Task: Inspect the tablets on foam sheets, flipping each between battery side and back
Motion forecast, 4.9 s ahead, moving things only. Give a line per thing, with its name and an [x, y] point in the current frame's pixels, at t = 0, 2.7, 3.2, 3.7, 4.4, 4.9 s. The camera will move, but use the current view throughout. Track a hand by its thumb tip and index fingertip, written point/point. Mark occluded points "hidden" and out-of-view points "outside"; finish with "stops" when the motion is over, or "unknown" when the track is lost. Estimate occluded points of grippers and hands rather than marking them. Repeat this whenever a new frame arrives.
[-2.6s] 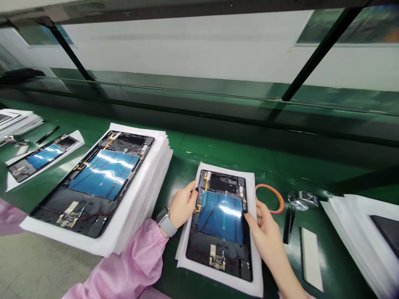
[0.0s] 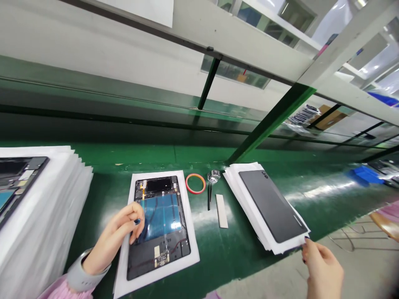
black tablet housing: [272, 204] [149, 215] [143, 213] [149, 210] [126, 208] [128, 210]
white foam sheet: [271, 208] [145, 212] [140, 213] [148, 222] [128, 220] [129, 223]
left hand: [139, 218]/[140, 223] [130, 201]/[145, 197] [128, 200]/[147, 198] [135, 207]/[145, 204] [130, 206]/[146, 202] [131, 207]/[144, 203]

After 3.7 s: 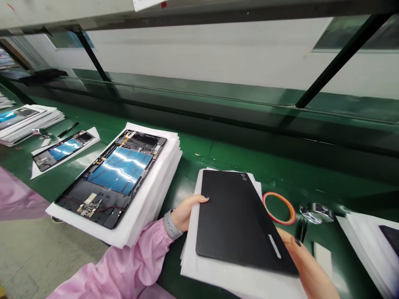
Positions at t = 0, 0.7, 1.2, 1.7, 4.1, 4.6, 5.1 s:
black tablet housing: [237, 220] [233, 212] [235, 216] [237, 227] [237, 232] [225, 247] [228, 249]
white foam sheet: [234, 233] [234, 228] [234, 231] [234, 232] [238, 226] [227, 244] [229, 246]
left hand: [210, 200]/[218, 203] [204, 197]/[218, 201] [205, 198]/[217, 200] [212, 204]/[223, 202] [209, 217]/[213, 203] [211, 223]/[217, 213] [216, 224]/[223, 217]

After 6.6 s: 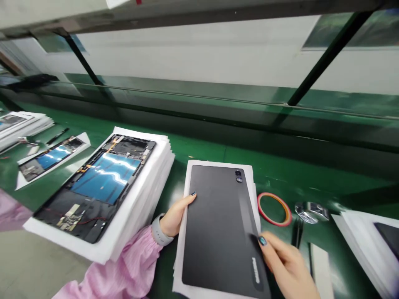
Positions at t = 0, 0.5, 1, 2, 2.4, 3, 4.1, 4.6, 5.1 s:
black tablet housing: [221, 226] [239, 210] [232, 218] [217, 212] [218, 210] [224, 222] [224, 227] [227, 240] [235, 239]
white foam sheet: [218, 226] [208, 248] [203, 232] [208, 217] [210, 216] [217, 227] [224, 231] [227, 242] [237, 239]
left hand: [198, 194]/[208, 197] [202, 198]/[214, 195] [192, 188]/[213, 196] [199, 205]/[194, 211] [199, 204]/[197, 206] [194, 204]/[199, 208] [195, 193]/[210, 200] [199, 197]/[212, 208] [203, 209]/[215, 211]

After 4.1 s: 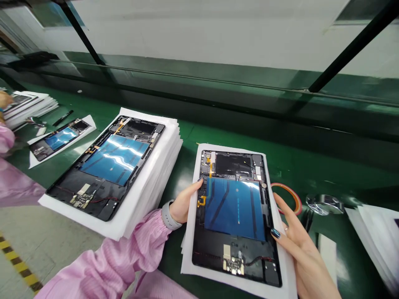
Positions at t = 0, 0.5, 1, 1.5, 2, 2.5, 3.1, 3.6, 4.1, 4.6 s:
black tablet housing: [234, 214] [237, 226] [246, 226] [251, 227] [254, 229] [258, 227] [260, 229] [260, 228] [256, 229] [250, 232]
white foam sheet: [234, 218] [237, 228] [247, 226] [253, 226] [254, 227] [259, 226] [265, 227] [267, 225] [259, 227] [250, 231]
left hand: [206, 179]/[221, 187] [210, 184]/[222, 195] [215, 195]/[226, 198] [216, 218]/[228, 202] [219, 216]/[230, 202] [222, 209]/[224, 206] [223, 208]/[225, 204] [222, 208]/[226, 204] [220, 210]/[225, 201] [213, 209]/[224, 197]
right hand: [274, 221]/[273, 194] [265, 223]/[262, 224] [273, 224]/[270, 222] [281, 226]/[278, 223] [280, 223]/[276, 221] [286, 227]/[284, 227] [291, 234]/[288, 232] [290, 236]/[291, 236] [287, 230]/[282, 226] [283, 229]/[272, 223]

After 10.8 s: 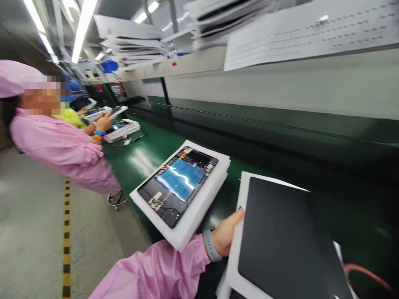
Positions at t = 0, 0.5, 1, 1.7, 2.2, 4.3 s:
black tablet housing: [287, 245] [284, 251] [289, 255] [287, 257] [283, 257] [288, 277]
white foam sheet: [277, 243] [280, 262] [289, 268] [289, 272] [285, 271] [293, 274]
left hand: [241, 206]/[264, 227] [245, 211]/[267, 226] [248, 221]/[268, 234] [249, 221]/[268, 235] [249, 219]/[266, 232] [264, 243]/[263, 227]

